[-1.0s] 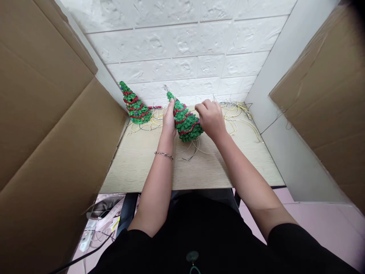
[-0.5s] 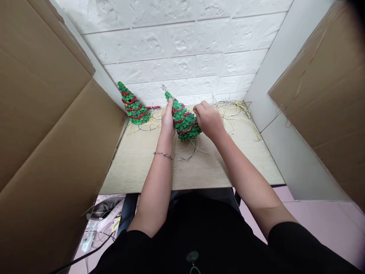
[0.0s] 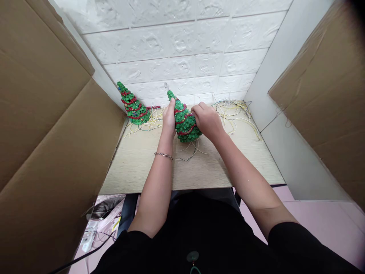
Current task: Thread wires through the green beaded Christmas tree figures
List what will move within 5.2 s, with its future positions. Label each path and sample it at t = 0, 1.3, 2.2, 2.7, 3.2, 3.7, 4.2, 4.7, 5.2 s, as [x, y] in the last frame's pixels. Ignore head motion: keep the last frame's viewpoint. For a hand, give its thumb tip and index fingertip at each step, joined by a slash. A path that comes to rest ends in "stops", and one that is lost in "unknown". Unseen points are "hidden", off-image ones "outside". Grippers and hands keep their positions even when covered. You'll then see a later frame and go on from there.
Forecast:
right hand: [194, 111]/[192, 114] [194, 110]/[191, 115] [195, 109]/[192, 112] [193, 111]/[190, 113] [197, 109]/[195, 109] [196, 110]/[193, 113] [193, 112]/[189, 111] [198, 103]/[199, 109] [191, 110]/[193, 115]

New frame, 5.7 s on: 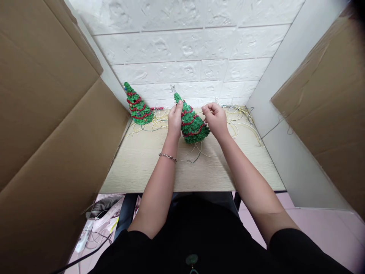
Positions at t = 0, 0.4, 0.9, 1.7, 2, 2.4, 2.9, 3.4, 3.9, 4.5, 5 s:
thin pale yellow wire: [201, 110] [194, 115] [194, 114] [197, 114] [193, 116] [192, 116] [191, 118] [190, 118] [191, 118] [196, 155] [195, 155]
left hand: [182, 100]/[186, 105] [182, 100]/[186, 107] [179, 100]/[183, 105] [185, 100]/[185, 109] [181, 99]/[183, 109] [182, 100]/[183, 109] [193, 107]/[186, 108] [189, 105]/[185, 109] [190, 107]/[186, 109] [194, 107]/[189, 109] [189, 107]/[184, 106]
right hand: [201, 104]/[202, 112] [195, 113]/[197, 117] [195, 113]/[195, 114] [197, 112]/[199, 118] [194, 116]/[194, 120] [193, 116]/[193, 117] [192, 117]/[190, 119] [191, 119]/[189, 121] [191, 117]/[192, 122] [209, 107]/[205, 110] [221, 127]/[223, 128]

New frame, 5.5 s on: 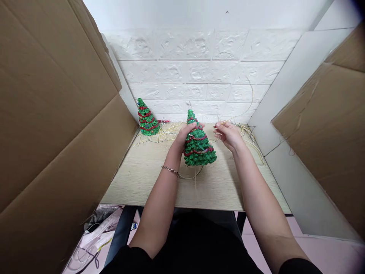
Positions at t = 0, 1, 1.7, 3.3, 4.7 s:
green beaded Christmas tree with silver star: [197, 144] [199, 145] [190, 135] [193, 136] [202, 134]
thin pale yellow wire: [196, 174] [189, 182] [199, 168] [203, 166] [208, 166]
thin pale yellow wire: [220, 126] [218, 134] [228, 142] [213, 130] [217, 131]
left hand: [197, 122]/[202, 126] [200, 124]/[206, 127] [181, 116]/[186, 123] [167, 120]/[182, 118] [199, 128]/[196, 121]
right hand: [215, 124]/[217, 125] [209, 126]/[204, 126] [236, 118]/[231, 120] [218, 126]/[211, 126] [228, 125]/[222, 125]

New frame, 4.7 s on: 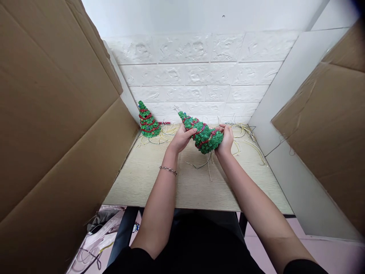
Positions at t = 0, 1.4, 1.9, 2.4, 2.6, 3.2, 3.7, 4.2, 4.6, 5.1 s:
green beaded Christmas tree with silver star: [202, 135] [198, 134] [191, 136] stops
thin pale yellow wire: [208, 167] [206, 165] [201, 166] [200, 161] stops
thin pale yellow wire: [217, 132] [216, 129] [205, 132] [201, 134] [195, 133] stops
left hand: [198, 129]/[195, 122] [185, 117]/[191, 119] [186, 119]/[182, 119] [190, 121]/[182, 119] [190, 121]/[182, 118] [191, 121]/[183, 119] stops
right hand: [227, 125]/[222, 126] [226, 126]/[218, 126] [210, 131]/[203, 129] [203, 131]/[200, 121] [197, 134]/[193, 127] [198, 134]/[195, 132] [198, 134]/[195, 133] stops

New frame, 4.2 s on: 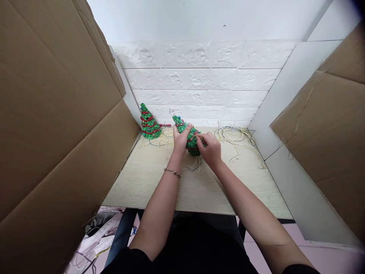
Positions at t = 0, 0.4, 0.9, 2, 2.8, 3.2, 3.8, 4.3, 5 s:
left hand: [192, 124]/[184, 123] [191, 123]/[185, 124] [191, 123]/[185, 123] [191, 123]/[185, 122] [194, 124]/[188, 124] [180, 121]/[174, 122] unknown

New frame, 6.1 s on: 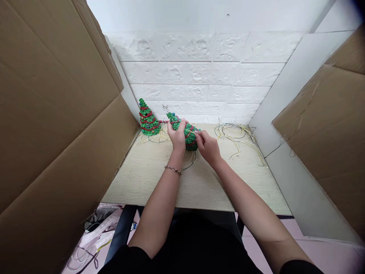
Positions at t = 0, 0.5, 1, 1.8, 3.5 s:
thin pale yellow wire: [194, 132] [194, 133] [196, 135] [195, 132] [201, 125]
right hand: [196, 136]/[195, 138] [196, 136]/[195, 137] [198, 136]/[196, 140] [197, 133]/[196, 132] [206, 130]/[200, 125]

